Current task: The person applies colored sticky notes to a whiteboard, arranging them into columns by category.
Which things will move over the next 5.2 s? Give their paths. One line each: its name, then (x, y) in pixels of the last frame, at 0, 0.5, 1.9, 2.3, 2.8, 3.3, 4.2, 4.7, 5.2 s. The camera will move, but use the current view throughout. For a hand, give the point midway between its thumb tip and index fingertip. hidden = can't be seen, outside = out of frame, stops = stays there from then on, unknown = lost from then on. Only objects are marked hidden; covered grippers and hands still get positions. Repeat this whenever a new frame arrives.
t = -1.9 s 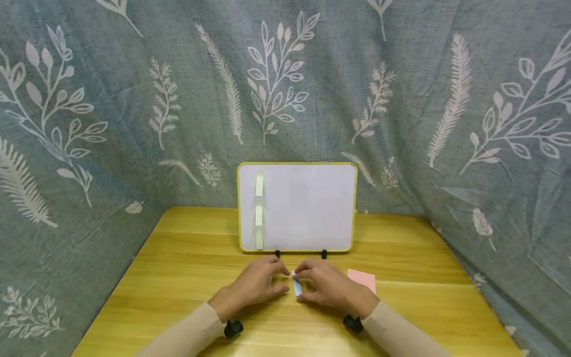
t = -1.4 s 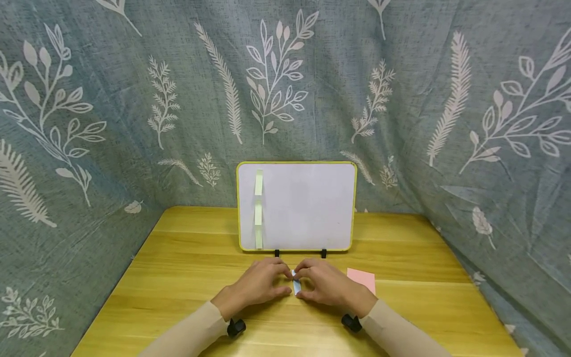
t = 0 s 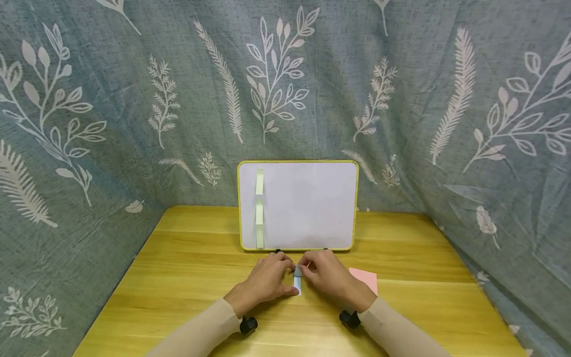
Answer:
light blue sticky note strip: (298, 272) (298, 266) (307, 245) (305, 241) (303, 223) (300, 206) (297, 188) (292, 182) (289, 179)
left hand: (303, 278) (302, 278) (304, 275) (304, 277) (304, 278) (304, 273) (290, 215) (281, 184) (283, 170)
right hand: (305, 264) (306, 255) (314, 237) (315, 234) (314, 222) (312, 210) (305, 195) (300, 189) (297, 187)

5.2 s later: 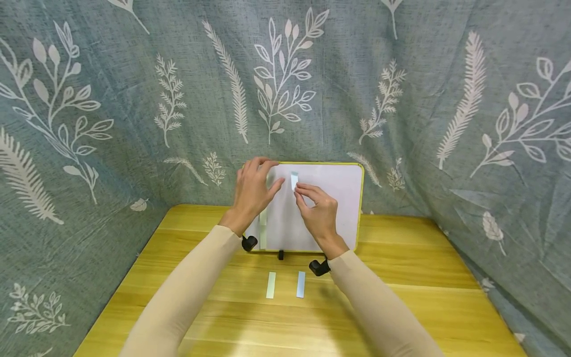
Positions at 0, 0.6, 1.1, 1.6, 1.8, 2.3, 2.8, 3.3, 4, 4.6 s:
left hand: (288, 172) (291, 170) (294, 168) (299, 168) (299, 168) (301, 169) (301, 168) (301, 166) (300, 164) (296, 165)

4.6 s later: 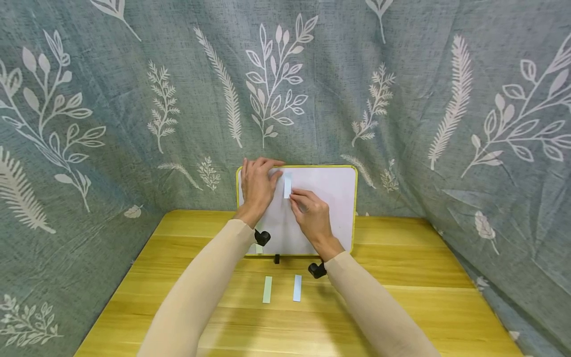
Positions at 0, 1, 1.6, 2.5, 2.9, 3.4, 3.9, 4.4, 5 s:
left hand: (290, 168) (288, 189) (295, 214) (297, 252) (295, 268) (294, 277) (294, 280) (294, 282) (300, 281)
right hand: (296, 196) (304, 207) (307, 222) (305, 256) (302, 270) (301, 285) (301, 288) (303, 286) (304, 280)

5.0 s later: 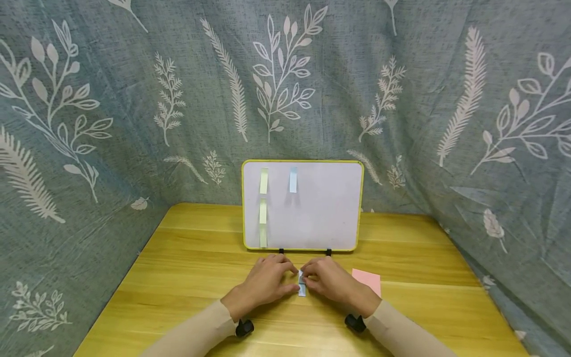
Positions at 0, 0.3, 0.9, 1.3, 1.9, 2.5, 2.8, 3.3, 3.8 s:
light blue sticky note strip: (302, 281) (303, 280) (303, 275) (303, 271) (305, 266) (305, 260) (307, 257) (307, 246) (305, 237)
right hand: (308, 275) (308, 275) (311, 267) (311, 261) (312, 256) (314, 249) (316, 245) (317, 241) (317, 240)

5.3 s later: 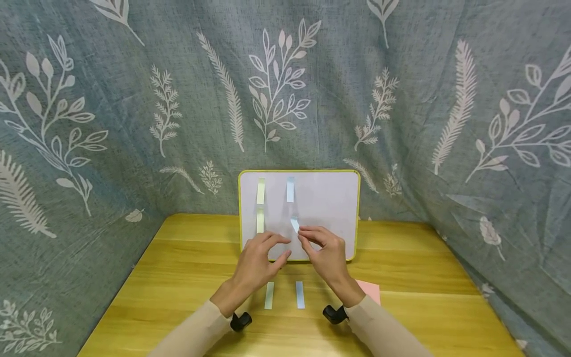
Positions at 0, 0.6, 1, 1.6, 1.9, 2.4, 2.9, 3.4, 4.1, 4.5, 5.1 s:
light blue sticky note strip: (295, 226) (292, 221) (291, 220) (291, 218) stops
left hand: (297, 245) (287, 212) (288, 192) (291, 192) stops
right hand: (305, 232) (301, 229) (299, 227) stops

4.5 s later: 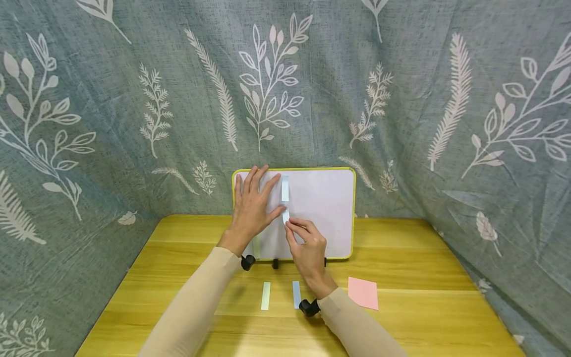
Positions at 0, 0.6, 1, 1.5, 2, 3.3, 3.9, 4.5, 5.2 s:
left hand: (289, 191) (288, 191) (290, 191) (291, 191) (292, 190) (291, 187) (286, 191) (285, 208) (293, 254)
right hand: (293, 222) (292, 223) (291, 224) (291, 224) (291, 225) (292, 226) (293, 234) (301, 250) (305, 272)

